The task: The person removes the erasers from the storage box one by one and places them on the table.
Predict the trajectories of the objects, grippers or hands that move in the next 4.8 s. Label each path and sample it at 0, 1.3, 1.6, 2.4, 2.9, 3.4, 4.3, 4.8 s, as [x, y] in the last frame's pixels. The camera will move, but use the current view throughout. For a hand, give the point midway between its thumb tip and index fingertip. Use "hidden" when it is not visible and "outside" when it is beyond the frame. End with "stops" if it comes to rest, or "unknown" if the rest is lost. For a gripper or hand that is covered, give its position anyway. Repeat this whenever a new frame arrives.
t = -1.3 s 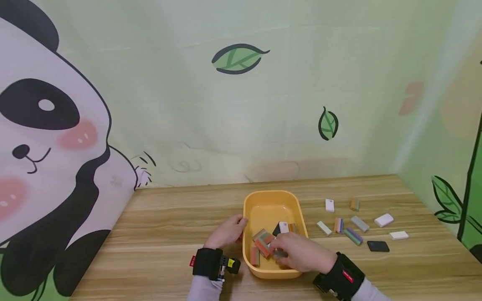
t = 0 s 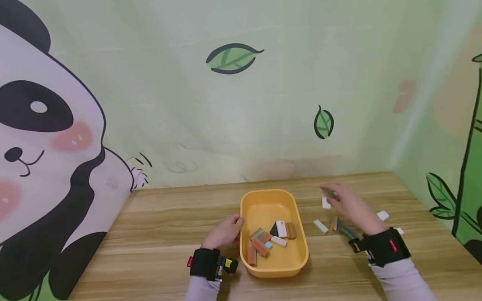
gray-blue eraser: [330, 194] [363, 202] [359, 205] [362, 212] stops
right hand: [313, 191] [349, 197] [349, 200] [356, 183] [330, 175] [293, 199] [287, 209] [288, 208]

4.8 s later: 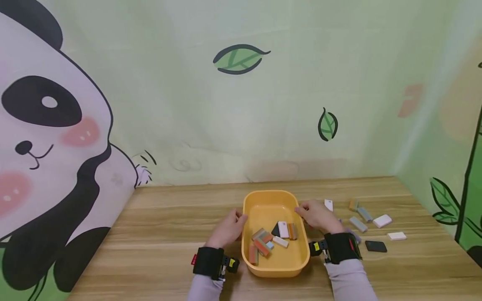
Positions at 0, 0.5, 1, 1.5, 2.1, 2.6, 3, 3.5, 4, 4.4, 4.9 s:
orange and green eraser: [261, 247] [261, 247] hidden hidden [262, 232] [226, 213] [206, 219] [201, 227] [203, 227] hidden hidden
left hand: [243, 212] [257, 214] [263, 240] [261, 242] [261, 227] [229, 210] [211, 214] [206, 220] [207, 222] [211, 213] [223, 214]

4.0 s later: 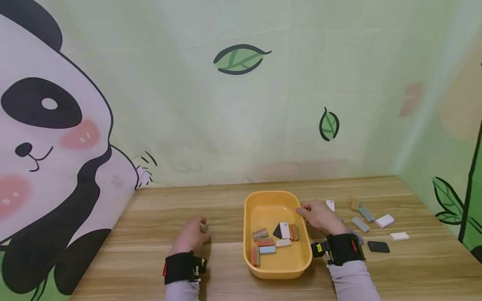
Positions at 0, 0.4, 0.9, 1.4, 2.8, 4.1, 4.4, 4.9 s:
orange and green eraser: [255, 256] [255, 256] [255, 256] [255, 256] hidden hidden hidden [256, 230]
left hand: [208, 223] [212, 214] [224, 214] [236, 217] [254, 245] [260, 236] [262, 236] [255, 226]

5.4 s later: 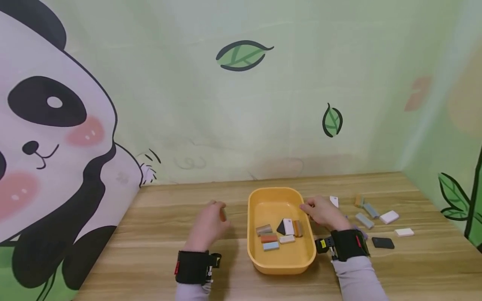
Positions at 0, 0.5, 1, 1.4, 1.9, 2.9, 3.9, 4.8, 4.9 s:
orange and green eraser: [223, 215] [204, 212] [188, 219] [187, 222] [187, 224] stops
left hand: [226, 209] [209, 207] [194, 213] [191, 216] [191, 218] [232, 202] [268, 226] [271, 232] [271, 233]

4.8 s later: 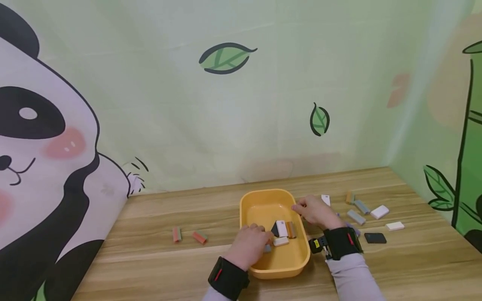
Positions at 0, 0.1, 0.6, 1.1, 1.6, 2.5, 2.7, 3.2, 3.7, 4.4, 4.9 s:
orange and green eraser: hidden hidden hidden hidden [248, 223] [178, 220] [166, 223] [158, 240] [158, 243] [159, 249] [159, 249]
left hand: [265, 235] [264, 236] [262, 234] [261, 233] [250, 219] [188, 217] [178, 221] [165, 233] [166, 235] [165, 223] [198, 211]

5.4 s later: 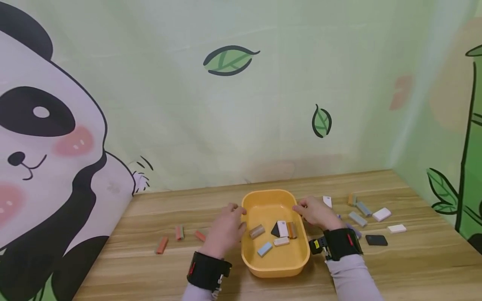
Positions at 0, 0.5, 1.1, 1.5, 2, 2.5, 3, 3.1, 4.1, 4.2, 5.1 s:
brown and gray eraser: [257, 232] [257, 232] hidden hidden hidden hidden [209, 215] [205, 216] [171, 222] [170, 223] [162, 225]
left hand: [241, 213] [258, 226] [259, 231] [259, 233] [261, 224] [246, 209] [215, 207] [211, 208] [180, 215] [179, 215] [168, 218]

